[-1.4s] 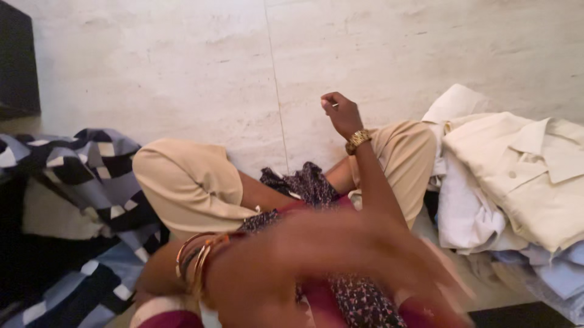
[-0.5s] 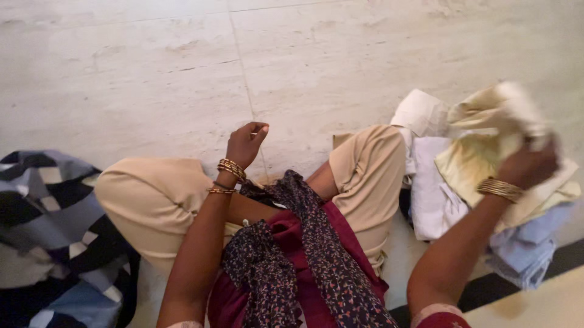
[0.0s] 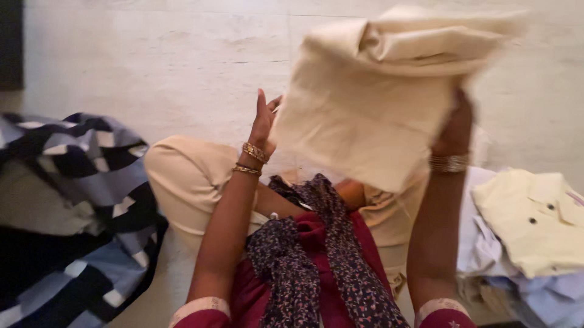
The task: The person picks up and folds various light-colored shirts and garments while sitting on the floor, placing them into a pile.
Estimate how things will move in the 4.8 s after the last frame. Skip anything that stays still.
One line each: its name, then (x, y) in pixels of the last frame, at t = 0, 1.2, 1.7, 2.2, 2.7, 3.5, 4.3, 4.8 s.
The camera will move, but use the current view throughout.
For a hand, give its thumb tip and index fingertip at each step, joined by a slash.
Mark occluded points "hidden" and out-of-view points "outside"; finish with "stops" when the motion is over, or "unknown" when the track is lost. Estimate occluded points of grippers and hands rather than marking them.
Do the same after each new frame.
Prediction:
cream button-up shirt: (379, 98) (467, 71) (333, 91) (326, 92) (345, 89) (375, 27) (306, 68) (289, 69)
left hand: (265, 93)/(293, 100) (376, 47)/(388, 21) (234, 86)/(227, 81) (278, 137)/(249, 84) (253, 75)/(246, 60) (207, 8)/outside (286, 140)/(291, 130) (261, 128)/(260, 129)
right hand: (449, 98)/(443, 95) (375, 99)/(360, 96) (398, 92)/(395, 101) (345, 104)/(358, 87) (408, 83)/(407, 80) (519, 8)/(522, 17) (329, 130)/(333, 118) (340, 102)/(343, 87)

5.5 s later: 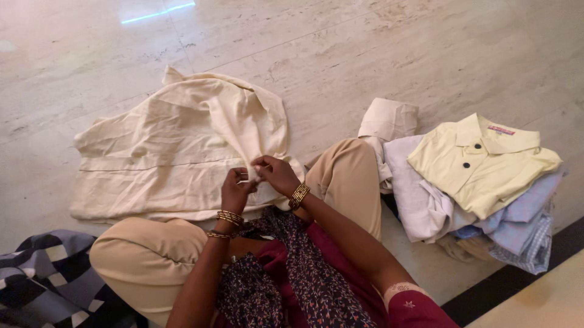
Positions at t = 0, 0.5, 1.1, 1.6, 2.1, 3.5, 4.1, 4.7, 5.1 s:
cream button-up shirt: (187, 148) (188, 147) (184, 147) (181, 149) (175, 150) (175, 152) (173, 152) (177, 147) (175, 146)
left hand: (259, 178)/(248, 172) (254, 174)/(239, 165) (257, 172)/(258, 177) (251, 177)/(248, 172) (246, 171)/(241, 175) (250, 169)/(249, 168) stops
right hand: (255, 168)/(255, 168) (261, 175)/(267, 171) (258, 175)/(261, 171) (254, 176)/(256, 165) (251, 179)/(249, 169) (253, 169)/(257, 166) (253, 173)/(252, 172) (261, 163)/(262, 160) (257, 164)/(254, 157)

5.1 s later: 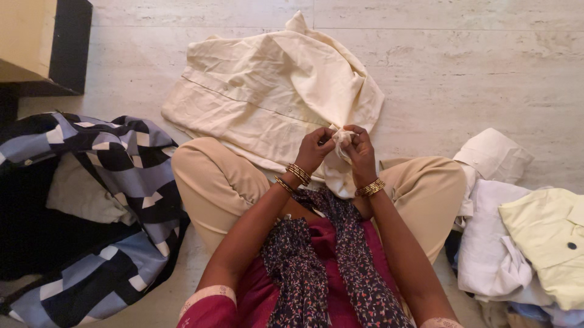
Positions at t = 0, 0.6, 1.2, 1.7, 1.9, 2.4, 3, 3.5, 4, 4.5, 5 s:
cream button-up shirt: (278, 93) (279, 95) (280, 93) (278, 95) (279, 95) (278, 93) (282, 98) (289, 102) (306, 105) (369, 110) (343, 112)
left hand: (335, 140)/(334, 138) (333, 147)/(329, 141) (334, 135)/(329, 152) (334, 144)/(329, 142) (331, 139)/(325, 139) (333, 143)/(327, 141) (324, 130)/(324, 132) (357, 173)/(356, 166) (349, 197)/(358, 183) (305, 96)/(304, 86) (301, 124)/(299, 106)
right hand: (344, 139)/(344, 132) (379, 134)/(375, 132) (347, 144)/(347, 138) (335, 145)/(343, 144) (334, 144)/(340, 144) (339, 142)/(341, 140) (400, 125)/(403, 120) (306, 111)/(305, 88) (302, 83)/(307, 75) (460, 145)/(469, 146) (326, 137)/(326, 136)

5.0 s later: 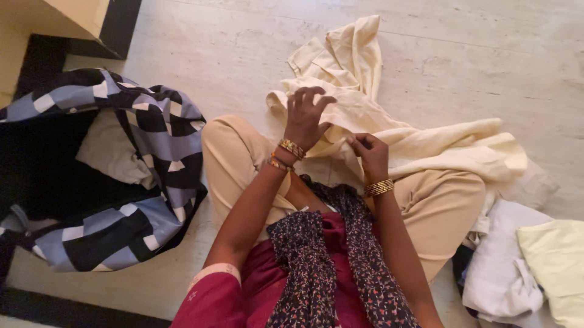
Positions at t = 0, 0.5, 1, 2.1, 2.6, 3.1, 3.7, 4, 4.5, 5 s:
cream button-up shirt: (370, 118) (365, 124) (364, 124) (362, 117) stops
left hand: (327, 123)/(328, 105) (348, 154)/(343, 146) (351, 147)/(350, 142) (360, 173)/(360, 156) (346, 139)/(350, 139) (361, 148)/(355, 144) (352, 146)/(353, 141) (354, 153)/(359, 150) (362, 167)/(355, 161) (353, 142)/(355, 145)
right hand: (348, 140)/(348, 139) (354, 149)/(358, 147) (362, 149)/(360, 148) (392, 132)/(396, 122) (365, 145)/(371, 138) (366, 142)/(370, 142) (360, 144)/(364, 146) (378, 136)/(381, 138) (358, 143)/(362, 143) (358, 153)/(358, 143)

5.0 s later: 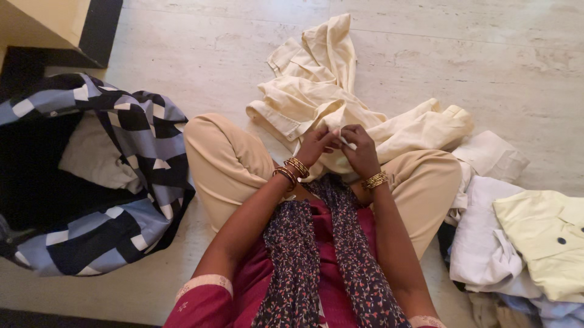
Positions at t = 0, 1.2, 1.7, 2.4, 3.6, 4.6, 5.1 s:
left hand: (335, 132)/(338, 137) (342, 138)/(333, 138) (340, 140)/(337, 135) (340, 141)/(341, 136) (341, 150)/(341, 143) (336, 136)/(330, 137) (336, 138)/(342, 133)
right hand: (340, 142)/(340, 133) (354, 133)/(355, 133) (347, 133)/(352, 133) (343, 134)/(347, 137) (362, 139)/(366, 134) (342, 137)/(349, 135) (379, 121)/(380, 123)

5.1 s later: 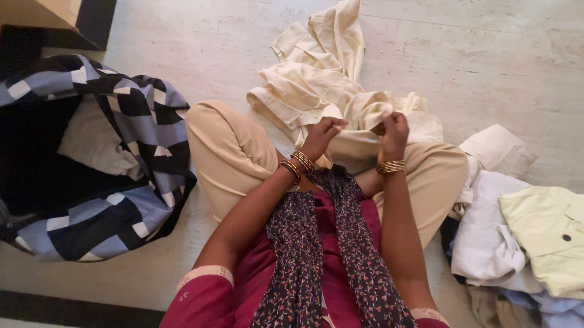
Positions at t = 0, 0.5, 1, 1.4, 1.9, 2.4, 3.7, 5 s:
cream button-up shirt: (338, 96) (339, 102) (340, 102) (333, 97) (333, 94) (350, 97) (346, 97) (353, 101)
left hand: (339, 131)/(345, 126) (346, 177)/(349, 174) (343, 179)/(353, 170) (292, 114)/(292, 98) (294, 110)/(294, 108) (303, 108)/(289, 86) (339, 124)/(334, 93) (321, 113)/(315, 108)
right hand: (383, 115)/(383, 116) (450, 113)/(446, 110) (427, 112)/(429, 112) (379, 121)/(403, 97) (364, 123)/(360, 118) (435, 113)/(438, 103) (381, 112)/(395, 105) (428, 111)/(436, 113)

